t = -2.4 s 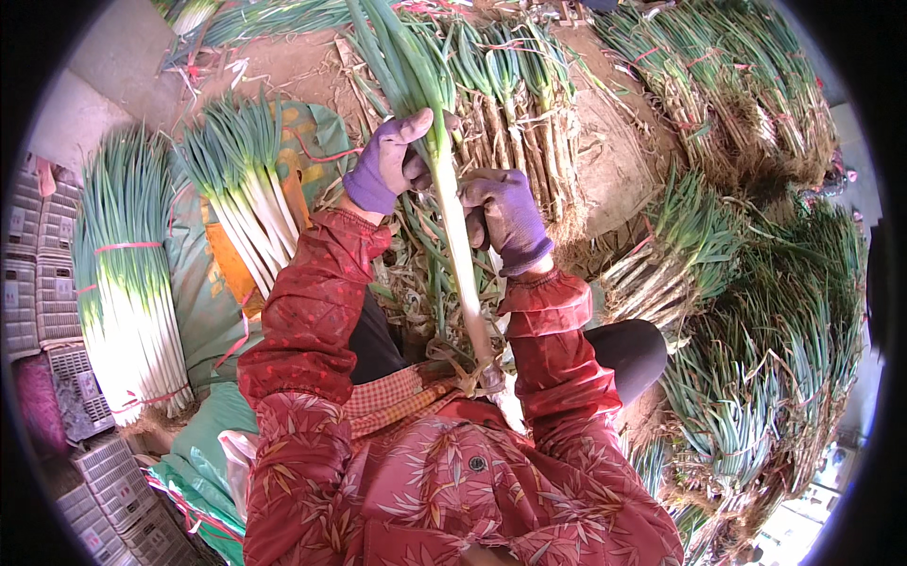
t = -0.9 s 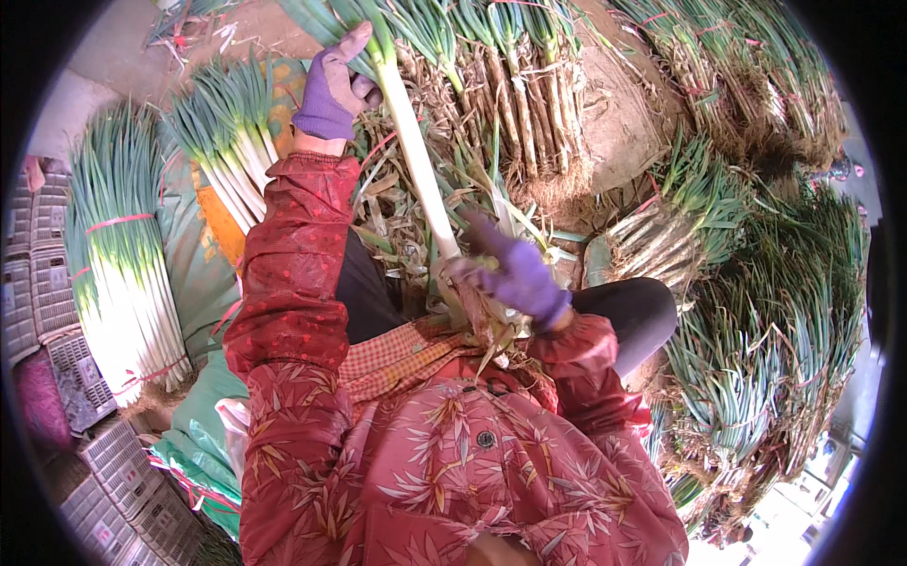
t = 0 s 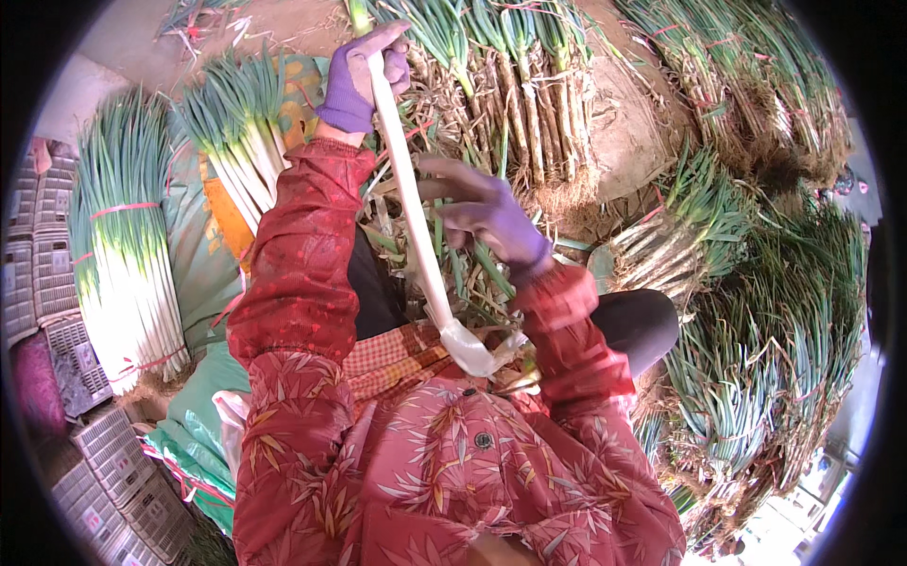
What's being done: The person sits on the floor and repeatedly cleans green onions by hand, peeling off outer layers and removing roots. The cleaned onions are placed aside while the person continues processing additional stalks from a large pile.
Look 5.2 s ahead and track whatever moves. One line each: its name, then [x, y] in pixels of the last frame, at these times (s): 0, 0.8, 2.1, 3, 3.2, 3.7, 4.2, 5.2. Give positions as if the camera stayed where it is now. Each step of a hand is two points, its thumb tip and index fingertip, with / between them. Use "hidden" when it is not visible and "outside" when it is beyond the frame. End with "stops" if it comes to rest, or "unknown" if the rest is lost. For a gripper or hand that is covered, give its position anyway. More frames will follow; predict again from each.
long green onion: [395, 141] [347, 154] [274, 171] hidden hidden hidden hidden hidden
long green onion with thick leaves: hidden hidden hidden [521, 101] [517, 96] [490, 182] [453, 171] [500, 159]
left hand: [389, 28]/[409, 24] [306, 52]/[309, 64] [294, 172]/[285, 174] [357, 156]/[357, 145] [443, 111]/[435, 123] [504, 103]/[510, 106] [453, 62]/[464, 71] [501, 230]/[498, 245]
right hand: [452, 229]/[437, 215] [508, 367]/[496, 344] [426, 270]/[433, 254] [511, 145]/[528, 149] [505, 158]/[515, 162] [518, 196]/[521, 180] [480, 268]/[493, 281] [512, 209]/[500, 198]

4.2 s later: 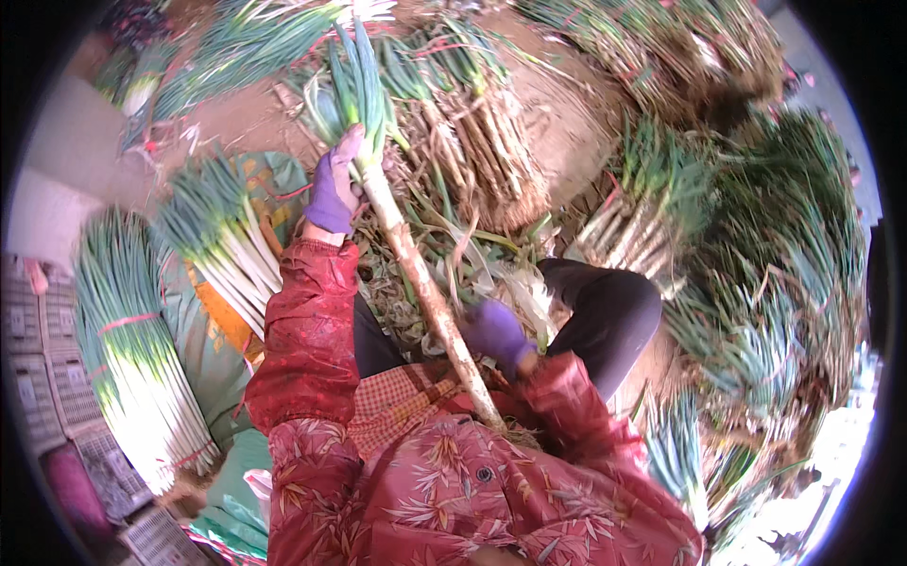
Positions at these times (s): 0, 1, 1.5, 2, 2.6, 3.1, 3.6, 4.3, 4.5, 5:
long green onion with thick leaves: [393, 226] [434, 202] [432, 245] [423, 244] [445, 238] [461, 233] [434, 238] [429, 243] stops
left hand: [362, 133]/[377, 136] [451, 265]/[454, 279] [387, 162]/[395, 171] [387, 164]/[396, 158] [423, 182]/[425, 192] [463, 279]/[457, 312] [399, 158]/[408, 162] [396, 163]/[406, 162] [392, 161]/[402, 159] [374, 155]/[388, 169]
right hand: [444, 304]/[463, 313] [457, 243]/[447, 237] [476, 318]/[467, 297] [427, 216]/[425, 216] [452, 259]/[444, 252] [479, 248]/[470, 234] [424, 202]/[432, 208] [425, 214]/[427, 213] [413, 212]/[420, 218] [478, 283]/[479, 281]

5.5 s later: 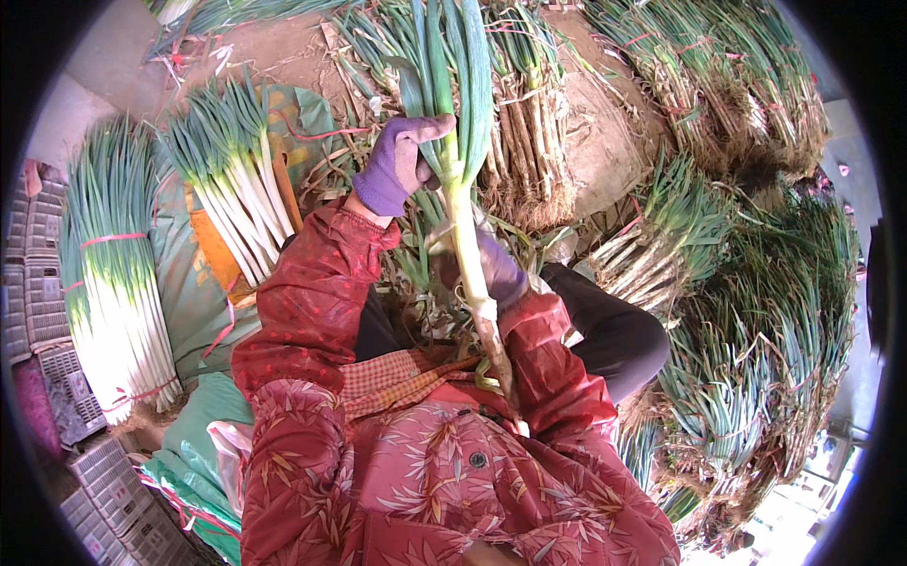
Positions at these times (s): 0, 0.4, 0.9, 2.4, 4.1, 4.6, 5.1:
long green onion with thick leaves: [463, 233] [463, 219] [445, 210] [435, 202] [408, 175] [388, 170] [372, 182]
left hand: [428, 122]/[441, 126] [437, 110]/[446, 120] [416, 101]/[432, 106] [392, 85]/[404, 87] [363, 65]/[382, 61] [378, 69]/[382, 80] [344, 71]/[347, 80]
right hand: [449, 246]/[439, 242] [498, 273]/[508, 266] [508, 344]/[516, 335] [519, 318]/[517, 299] [464, 280]/[444, 277] [510, 386]/[501, 368] [468, 358]/[481, 346]

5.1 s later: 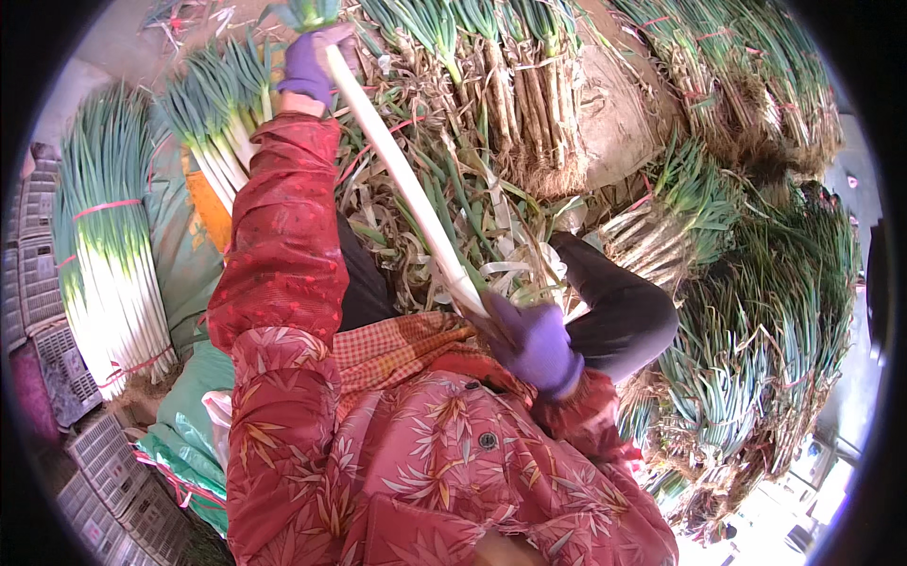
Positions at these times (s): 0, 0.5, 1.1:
left hand: [349, 21]/[351, 31] [344, 18]/[354, 18] [386, 36]/[387, 46]
right hand: [479, 325]/[493, 312] [474, 220]/[451, 186] [482, 288]/[467, 272]

